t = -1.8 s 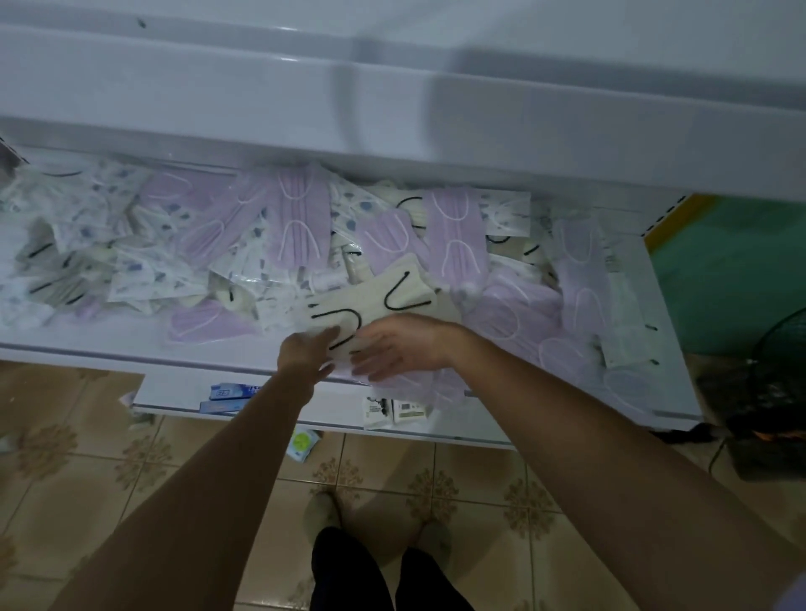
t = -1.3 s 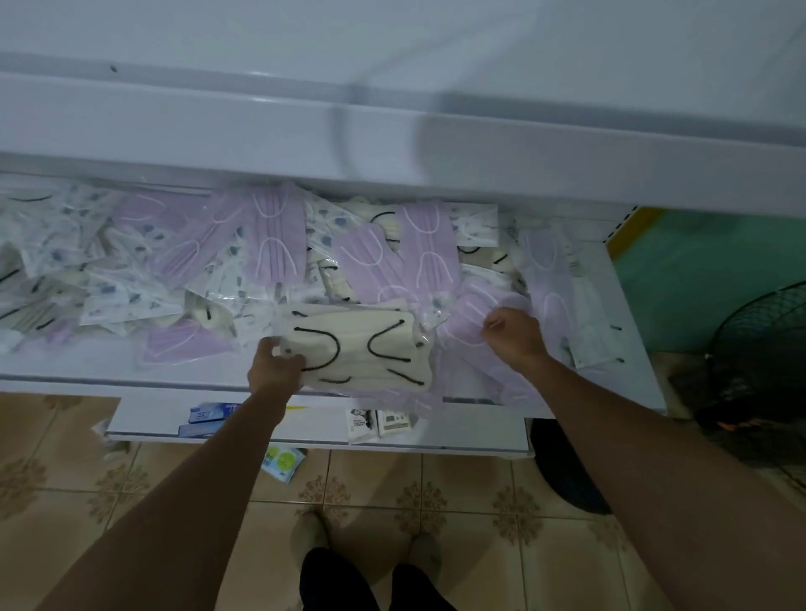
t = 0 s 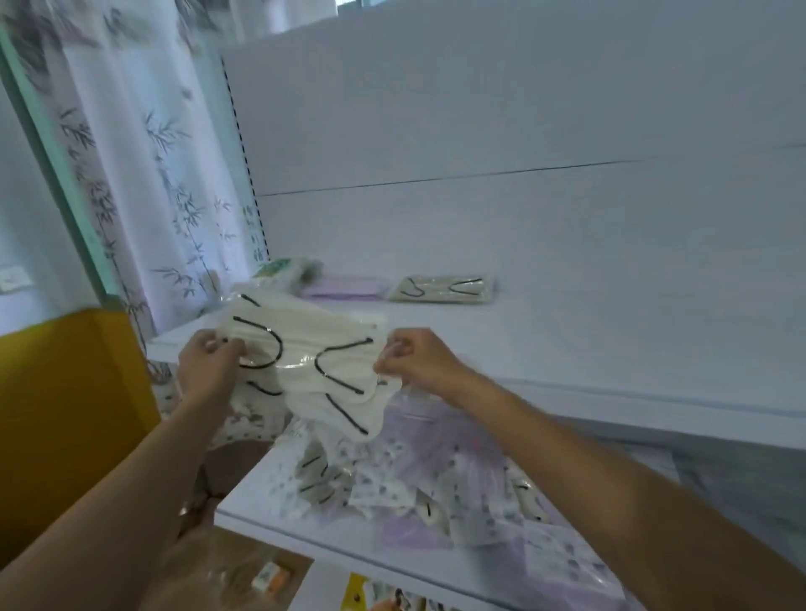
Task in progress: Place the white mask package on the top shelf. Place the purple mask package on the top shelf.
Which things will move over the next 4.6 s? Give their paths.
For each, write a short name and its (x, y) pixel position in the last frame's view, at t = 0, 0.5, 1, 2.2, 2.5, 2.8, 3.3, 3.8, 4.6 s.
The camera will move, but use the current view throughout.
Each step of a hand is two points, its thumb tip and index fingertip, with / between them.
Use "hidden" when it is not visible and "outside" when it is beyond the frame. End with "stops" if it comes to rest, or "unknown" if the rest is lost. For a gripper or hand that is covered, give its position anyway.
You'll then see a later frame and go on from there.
white mask packages with black ear loops: (305, 360) (508, 304) (511, 324) (538, 321) (559, 298) (543, 299) (552, 299) stops
left hand: (244, 343)/(233, 337) (461, 316)/(430, 283) (450, 330)/(430, 311) (495, 332)/(499, 325) (526, 311)/(527, 300) (518, 307)/(514, 294) (507, 301)/(503, 287) (445, 354)/(453, 344) (420, 522)/(420, 499)
right hand: (374, 371)/(387, 366) (566, 297)/(582, 259) (589, 314)/(596, 293) (606, 308)/(595, 305) (609, 291)/(609, 293) (593, 293)/(596, 293) (574, 272)/(590, 263) (522, 309)/(515, 283) (514, 548)/(511, 536)

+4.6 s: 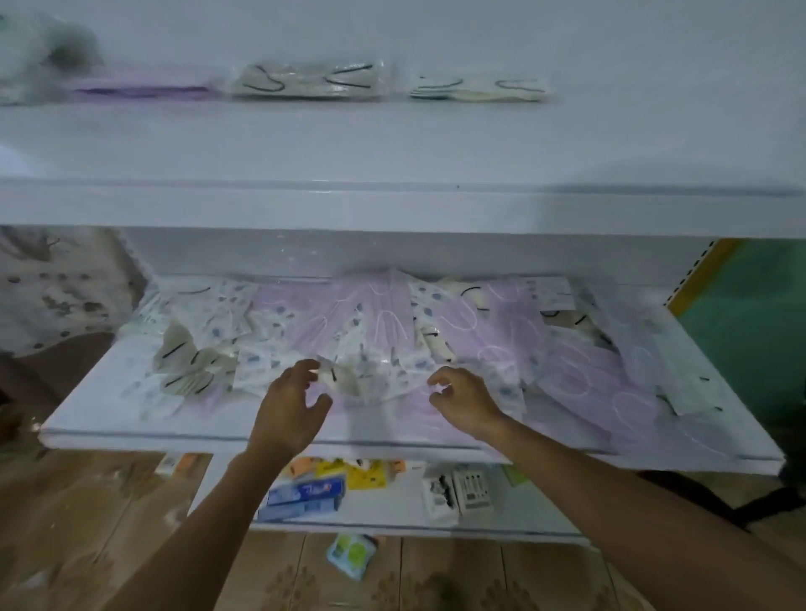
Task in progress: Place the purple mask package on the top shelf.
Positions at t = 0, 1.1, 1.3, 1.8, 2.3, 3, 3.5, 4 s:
purple mask packages: (384, 315) (380, 327) (407, 360) (453, 392) (417, 391) (393, 385) (432, 379) (457, 383)
left hand: (322, 393)/(320, 367) (389, 410)/(404, 386) (389, 394)/(384, 359) (424, 407)/(400, 371) (394, 402)/(348, 371) (377, 388)/(347, 387) (416, 392)/(380, 390) (445, 392)/(425, 389)
right hand: (432, 395)/(427, 383) (397, 366)/(403, 372) (442, 376)/(448, 360) (491, 394)/(477, 385) (455, 355)/(499, 315) (416, 400)/(398, 381) (463, 393)/(457, 360) (568, 391)/(590, 352)

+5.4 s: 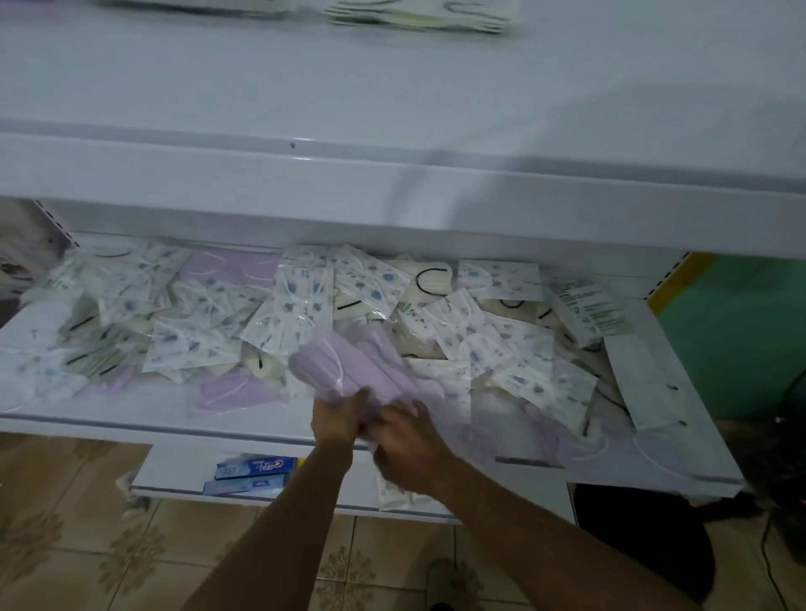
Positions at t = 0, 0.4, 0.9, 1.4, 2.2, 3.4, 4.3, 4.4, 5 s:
purple mask packages: (363, 372) (180, 404) hidden outside outside outside outside outside outside
left hand: (371, 383)/(351, 395) (176, 406)/(147, 399) unknown
right hand: (378, 463)/(366, 452) (263, 459)/(344, 385) outside outside outside outside outside outside outside

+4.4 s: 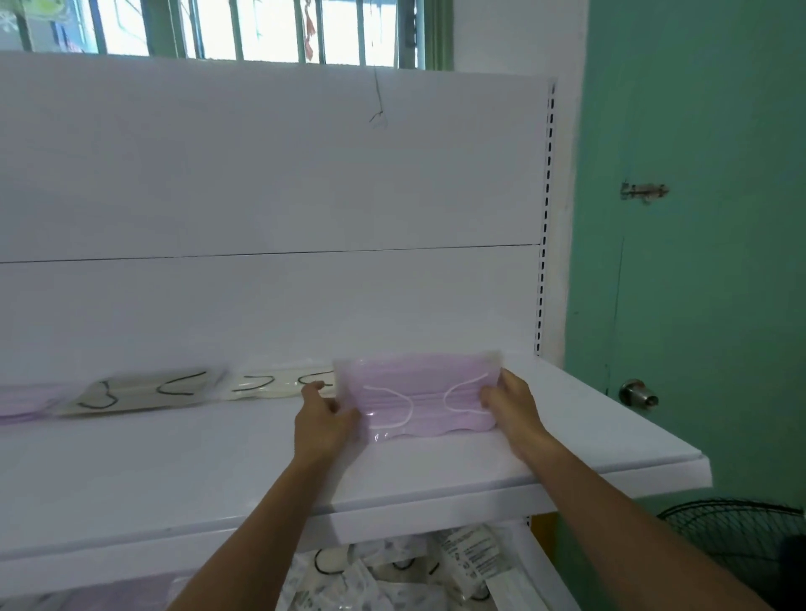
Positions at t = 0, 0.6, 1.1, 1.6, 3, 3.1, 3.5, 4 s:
purple mask packages: (421, 396) (135, 383) hidden outside outside outside outside outside
left hand: (362, 416)/(335, 391) (5, 423)/outside unknown
right hand: (483, 398)/(473, 385) (251, 378)/(252, 308) outside outside (42, 388)/(64, 391) (42, 389)/(63, 384) (9, 407)/(21, 367) outside

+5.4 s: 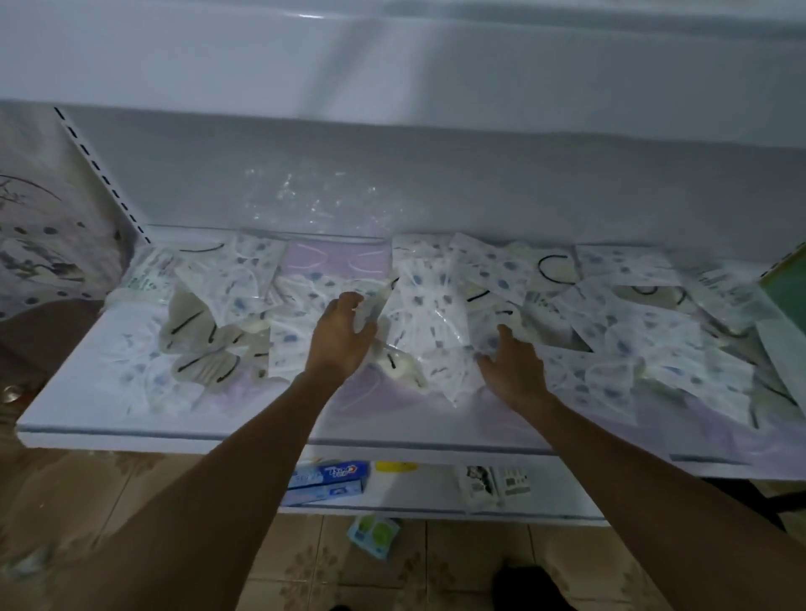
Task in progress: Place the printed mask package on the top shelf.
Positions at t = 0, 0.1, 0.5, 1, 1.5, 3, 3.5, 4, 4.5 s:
blue-printed white mask packages: (426, 305) (426, 305) (411, 318) (316, 350) (282, 377) (178, 409) outside hidden outside
left hand: (372, 319)/(360, 301) (407, 309)/(379, 291) (414, 333)/(380, 319) (317, 362)/(294, 344) (229, 355)/(253, 364) (160, 420)/(171, 419) outside unknown
right hand: (479, 351)/(500, 326) (470, 344)/(486, 314) (440, 320)/(433, 301) (408, 288)/(421, 250) (328, 337)/(314, 342) (180, 385)/(243, 346) outside unknown

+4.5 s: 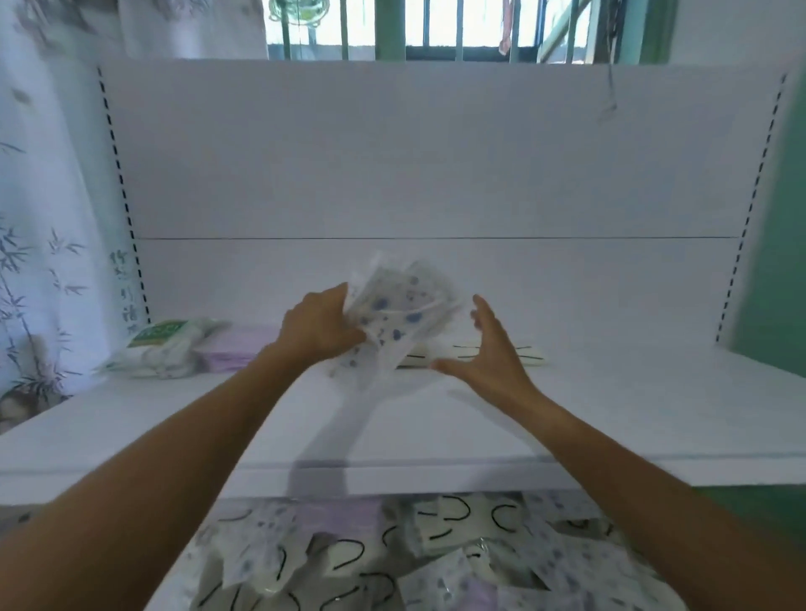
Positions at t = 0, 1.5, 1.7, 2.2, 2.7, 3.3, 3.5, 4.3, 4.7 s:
blue-printed white mask packages: (395, 315) (415, 378) (421, 372) (422, 372) (421, 379) (416, 380) (419, 378) (603, 333) (592, 345)
left hand: (369, 331)/(355, 306) (390, 387)/(368, 336) (374, 366)/(353, 347) (380, 396)/(363, 361) (394, 391)/(374, 334) (381, 385)/(366, 333) (367, 392)/(343, 361) (554, 362)/(556, 344) (570, 361)/(559, 344)
right hand: (428, 361)/(473, 293) (435, 390)/(454, 348) (459, 370)/(471, 342) (468, 385)/(467, 370) (465, 378)/(464, 371) (461, 384)/(454, 357) (464, 378)/(461, 360) (630, 364)/(641, 317) (621, 364)/(620, 336)

